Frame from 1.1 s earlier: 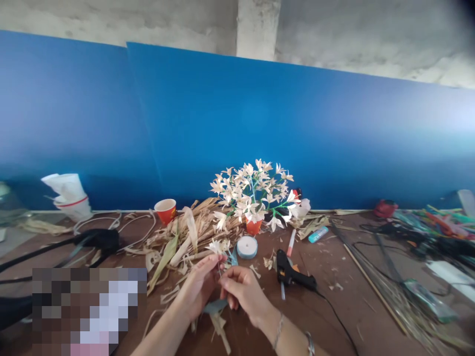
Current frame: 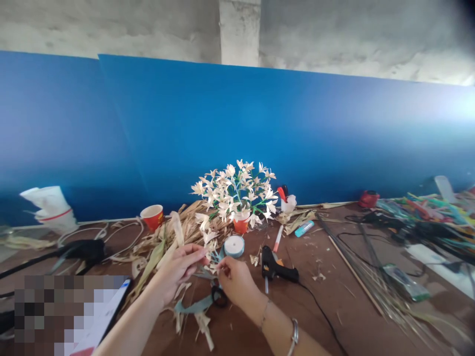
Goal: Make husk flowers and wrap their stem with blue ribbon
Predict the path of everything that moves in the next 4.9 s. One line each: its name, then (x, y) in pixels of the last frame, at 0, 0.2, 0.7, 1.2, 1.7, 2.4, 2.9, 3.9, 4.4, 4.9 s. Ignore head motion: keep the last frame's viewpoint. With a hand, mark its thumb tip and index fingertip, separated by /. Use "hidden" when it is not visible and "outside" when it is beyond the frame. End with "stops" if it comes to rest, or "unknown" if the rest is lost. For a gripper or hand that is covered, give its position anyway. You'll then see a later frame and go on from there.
black hot glue gun: (273, 267) (273, 267) (270, 261) (243, 262) (234, 272) (234, 274) (232, 278) (257, 265) (266, 260) (273, 269)
black-handled scissors: (218, 292) (218, 292) (218, 292) (218, 292) (218, 292) (218, 292) (218, 292) (218, 292) (218, 292) (197, 294)
right hand: (221, 272)/(216, 272) (248, 266)/(243, 264) (284, 271)/(279, 257) (247, 271)/(243, 269) (239, 277)/(233, 273) (242, 277)/(236, 273) (240, 277)/(239, 276) (274, 281)/(263, 262) (270, 270)/(264, 269) (221, 283)/(216, 277)

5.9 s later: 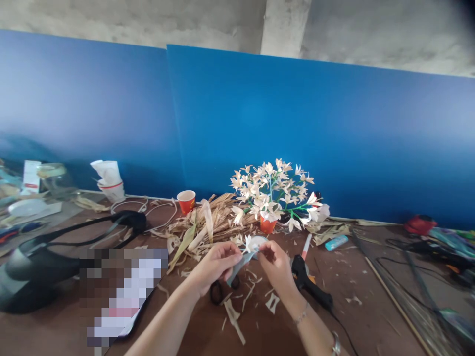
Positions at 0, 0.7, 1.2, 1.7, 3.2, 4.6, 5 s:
light blue ribbon strip: (240, 266) (250, 270) (247, 277) (244, 269) (242, 266) (249, 261) (250, 262)
right hand: (260, 252)/(260, 253) (255, 258)/(249, 255) (247, 262)/(247, 261) (251, 257)/(252, 261) (247, 264)/(240, 265) (249, 254)/(250, 261) (251, 252)/(249, 258)

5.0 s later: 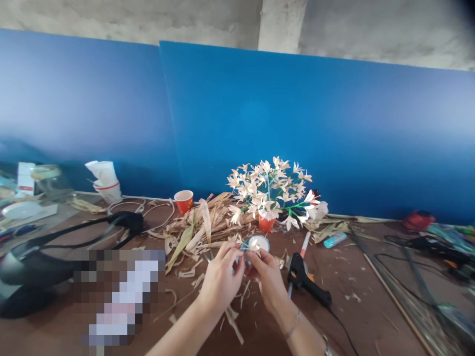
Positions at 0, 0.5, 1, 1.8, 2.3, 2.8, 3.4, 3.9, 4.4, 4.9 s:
light blue ribbon strip: (246, 262) (246, 262) (245, 265) (241, 277) (243, 274) (238, 264) (243, 263) (235, 278) stops
right hand: (248, 252)/(247, 257) (248, 251)/(247, 259) (248, 252)/(249, 257) (252, 259)/(247, 258) (252, 261)/(245, 259) (258, 255)/(254, 257) (248, 260)/(249, 264) (251, 259)/(252, 254) (251, 260)/(252, 262) (255, 258)/(249, 259)

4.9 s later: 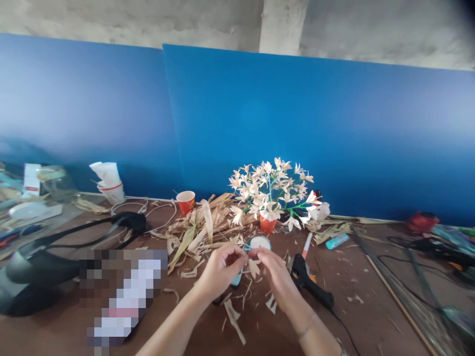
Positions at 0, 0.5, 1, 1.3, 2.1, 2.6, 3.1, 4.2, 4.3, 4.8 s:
husk flower sprig on thin stem: (249, 257) (248, 250) (249, 257) (247, 253) (248, 252) (252, 269) (247, 250) (253, 270) (248, 254) (247, 251)
light blue ribbon strip: (237, 279) (237, 281) (237, 280) (240, 279) (240, 280) (242, 284) (242, 282) (247, 282) (245, 279) (244, 277)
right hand: (257, 259)/(251, 260) (255, 263)/(253, 261) (253, 269)/(254, 273) (254, 265)/(251, 263) (253, 266)/(253, 268) (252, 272)/(250, 275) (255, 263)/(254, 262) (252, 275)/(253, 279) (250, 272)/(251, 273) (255, 263)/(252, 265)

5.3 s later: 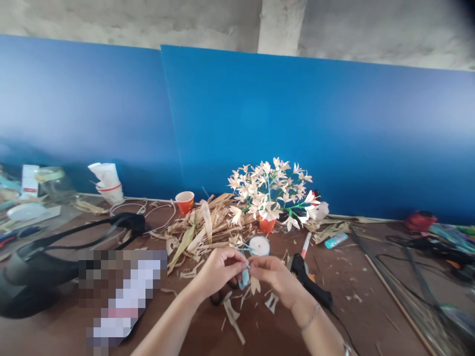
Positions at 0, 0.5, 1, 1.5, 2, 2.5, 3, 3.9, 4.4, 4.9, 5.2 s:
husk flower sprig on thin stem: (250, 266) (246, 250) (245, 251) (246, 249) (245, 250) (245, 246) (252, 245) (250, 278) (250, 260) (243, 251) (243, 252)
left hand: (248, 264)/(247, 268) (244, 261)/(245, 263) (244, 259)/(245, 263) (245, 256)/(244, 263) (244, 261)/(246, 262) (240, 258)/(240, 264) (242, 257)/(238, 262) (241, 269)/(240, 272) (241, 253)/(236, 260) (243, 250)/(242, 258) (244, 250)/(244, 255)
right hand: (249, 269)/(250, 278) (253, 263)/(251, 264) (251, 263)/(248, 267) (252, 264)/(251, 259) (250, 266)/(249, 272) (253, 244)/(250, 247) (256, 244)/(255, 248) (257, 288)/(250, 284) (274, 258)/(266, 247) (250, 257)/(245, 257) (250, 255)/(244, 256)

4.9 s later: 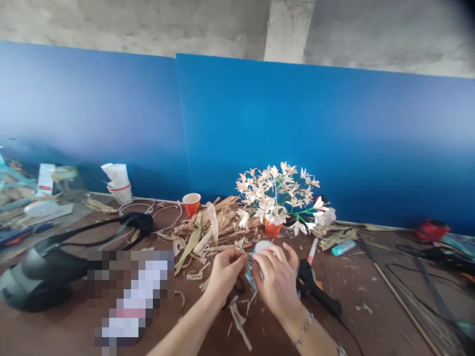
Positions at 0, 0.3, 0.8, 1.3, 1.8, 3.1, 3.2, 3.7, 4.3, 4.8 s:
husk flower sprig on thin stem: (249, 255) (250, 255) (251, 256) (259, 276) (253, 257) (253, 258) (253, 259) (255, 264) (254, 258) (254, 262)
left hand: (250, 254)/(249, 262) (251, 254)/(250, 259) (250, 260)/(252, 259) (253, 269)/(253, 272) (253, 263)/(251, 262) (253, 262)/(252, 264) (253, 263)/(251, 264) (255, 263)/(251, 269) (256, 261)/(251, 263) (255, 265)/(253, 270)
right hand: (257, 261)/(252, 261) (257, 259)/(251, 260) (258, 260)/(254, 263) (259, 276)/(256, 276) (260, 263)/(256, 266) (261, 264)/(257, 267) (257, 266)/(256, 270) (257, 272)/(256, 270) (263, 264)/(258, 267) (257, 269)/(257, 273)

